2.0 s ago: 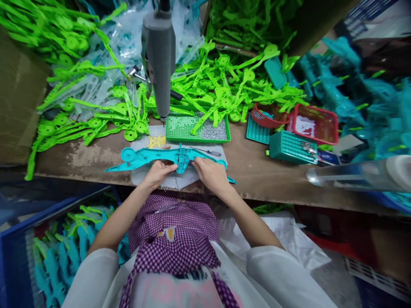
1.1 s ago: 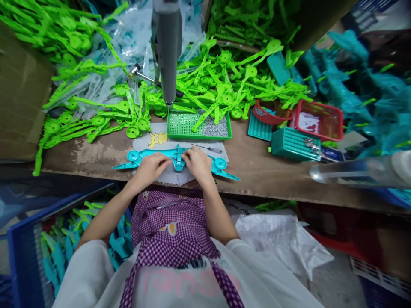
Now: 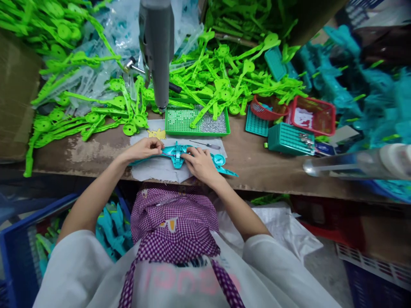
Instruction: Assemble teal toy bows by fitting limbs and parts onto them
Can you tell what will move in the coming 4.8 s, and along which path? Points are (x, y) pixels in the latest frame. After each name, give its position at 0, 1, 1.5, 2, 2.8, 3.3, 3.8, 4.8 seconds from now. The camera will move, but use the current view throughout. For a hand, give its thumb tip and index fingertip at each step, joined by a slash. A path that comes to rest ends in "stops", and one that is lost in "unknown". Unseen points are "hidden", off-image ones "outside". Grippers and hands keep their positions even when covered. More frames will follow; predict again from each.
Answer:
teal toy bow body: (177, 155) (176, 155) (176, 154) (176, 152) (176, 151) (179, 150) (178, 144) (197, 157)
left hand: (163, 152)/(159, 153) (164, 155)/(161, 156) (134, 144)/(131, 145) unknown
right hand: (186, 160)/(181, 157) (188, 161)/(180, 159) (191, 168)/(192, 148) (190, 171)/(191, 150) (212, 146)/(214, 149) (211, 142)/(210, 138) (217, 106)/(215, 104) (209, 162)/(211, 150)

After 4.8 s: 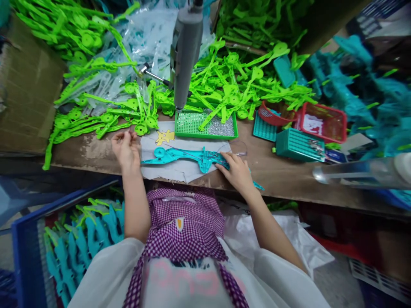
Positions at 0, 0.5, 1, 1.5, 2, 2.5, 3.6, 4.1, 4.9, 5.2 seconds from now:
green plastic bow limb: hidden hidden hidden hidden hidden (117, 127) (118, 124) (156, 165) (142, 135) (142, 135)
left hand: (128, 132)/(124, 135) (140, 129)/(134, 131) (137, 139)/(130, 138) (136, 145)/(137, 141) (136, 149)/(142, 145) (127, 152)/(125, 146) (118, 124)/(121, 119) (144, 171)/(144, 158) (123, 100)/(126, 91) (132, 98)/(134, 80)
right hand: (216, 164)/(218, 153) (226, 160)/(225, 161) (256, 139)/(277, 122) (207, 127)/(200, 117) (172, 155)/(170, 146) (227, 146)/(235, 135) (179, 163)/(172, 160) (170, 162)/(168, 160) (172, 160)/(167, 158) (171, 170)/(166, 168)

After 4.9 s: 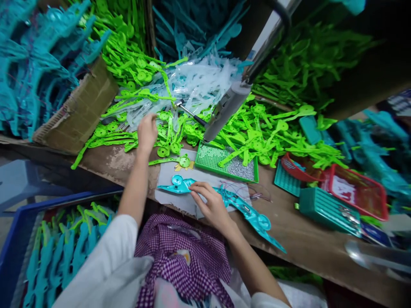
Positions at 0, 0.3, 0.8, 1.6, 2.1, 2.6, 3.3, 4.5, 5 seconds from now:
green plastic bow limb: hidden hidden (130, 91) (199, 176) (191, 188) (177, 167) (175, 168) (171, 175) (171, 171)
left hand: (158, 124)/(162, 116) (163, 121)/(170, 108) (122, 103)/(113, 100) (187, 197)/(190, 195) (175, 146)/(179, 146) (165, 175)/(171, 170) (165, 177)/(170, 171) (164, 177)/(166, 172) (178, 194)/(178, 183)
right hand: (191, 191)/(186, 187) (187, 200)/(182, 197) (176, 208)/(172, 205) (204, 194)/(199, 185) (198, 196)/(192, 193) (181, 176)/(180, 175) (178, 175)/(180, 178) (182, 182)/(181, 173) (183, 194)/(185, 179)

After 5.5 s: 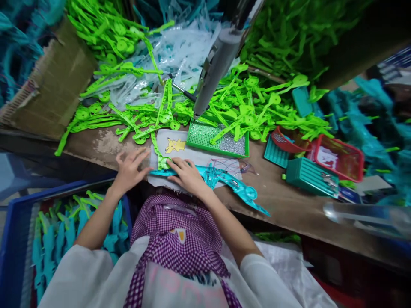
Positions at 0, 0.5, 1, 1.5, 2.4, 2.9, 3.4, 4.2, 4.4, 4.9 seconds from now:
teal toy bow body: (211, 175) (206, 172) (212, 175) (214, 177) (211, 173) (215, 174) (215, 173) (219, 172) (216, 172) (211, 172)
small metal screwdriver: (243, 169) (243, 169) hidden hidden hidden hidden hidden (233, 162) (254, 162) (257, 168)
left hand: (151, 162)/(150, 150) (153, 167)/(157, 163) (176, 169)/(179, 165) (238, 159)/(236, 157) (180, 176)/(175, 174) (176, 158)/(170, 156) (171, 140)/(167, 140) (162, 147)/(159, 149) (157, 143)/(155, 145) (159, 136)/(159, 140)
right hand: (168, 178)/(166, 161) (195, 170)/(192, 167) (243, 157)/(240, 164) (256, 171)/(253, 171) (226, 172)/(225, 168) (235, 174)/(231, 171) (249, 188)/(246, 184) (245, 161)/(238, 162) (269, 165)/(261, 164) (222, 197)/(219, 198)

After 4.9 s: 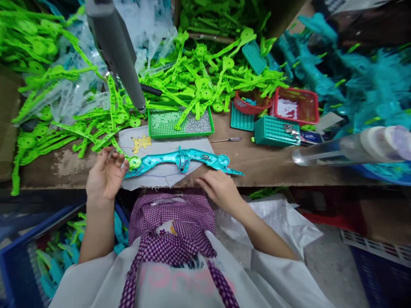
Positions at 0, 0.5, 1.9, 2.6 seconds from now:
left hand: (108, 145)/(109, 149) (193, 198)/(185, 178) (133, 195)/(133, 196) (115, 155)/(119, 151)
right hand: (193, 181)/(194, 183) (186, 167)/(181, 171) (128, 194)/(132, 194) (134, 163)/(135, 165)

